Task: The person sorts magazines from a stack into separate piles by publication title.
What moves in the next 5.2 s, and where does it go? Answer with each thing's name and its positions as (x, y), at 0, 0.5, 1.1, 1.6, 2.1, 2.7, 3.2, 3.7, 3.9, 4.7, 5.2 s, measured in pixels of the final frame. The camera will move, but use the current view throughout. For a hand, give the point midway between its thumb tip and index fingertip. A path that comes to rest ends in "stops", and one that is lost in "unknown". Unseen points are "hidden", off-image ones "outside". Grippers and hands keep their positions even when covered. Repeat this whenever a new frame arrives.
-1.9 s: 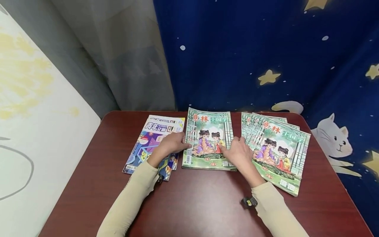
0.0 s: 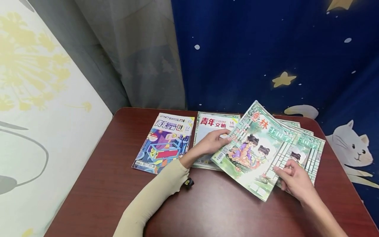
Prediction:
green magazine with two girls on the cover: (256, 150) (274, 156) (287, 162) (292, 165) (292, 166) (294, 163) stops
left hand: (230, 138) (249, 141) (261, 147) (263, 148) (259, 147) (231, 146) (200, 135) (196, 140) stops
right hand: (276, 169) (293, 176) (308, 182) (311, 187) (313, 187) (276, 169) (248, 156) (235, 153) (234, 153) stops

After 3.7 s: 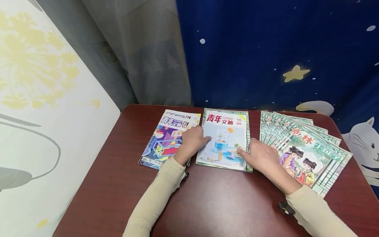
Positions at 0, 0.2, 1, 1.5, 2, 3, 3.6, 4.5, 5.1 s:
white magazine with red title and blue popsicle picture: (223, 140) (223, 140) (222, 140) (223, 139) (225, 136) (205, 142) (169, 150) (166, 152) (166, 152)
left hand: (202, 137) (200, 137) (199, 140) (200, 138) (204, 133) (182, 138) (147, 150) (139, 151) (153, 140)
right hand: (242, 151) (241, 151) (240, 155) (239, 154) (240, 151) (219, 154) (182, 159) (181, 165) (224, 142)

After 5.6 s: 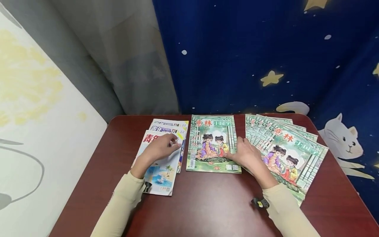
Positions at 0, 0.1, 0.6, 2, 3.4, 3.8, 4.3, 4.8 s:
green magazine with two girls on the cover: (213, 143) (213, 143) (217, 142) (209, 137) (268, 158) (278, 166) (283, 170) (282, 169)
left hand: (175, 143) (180, 146) (187, 154) (186, 140) (241, 146) (249, 147) stops
right hand: (229, 145) (229, 145) (224, 148) (231, 137) (296, 170) (302, 183) (305, 196) (298, 192)

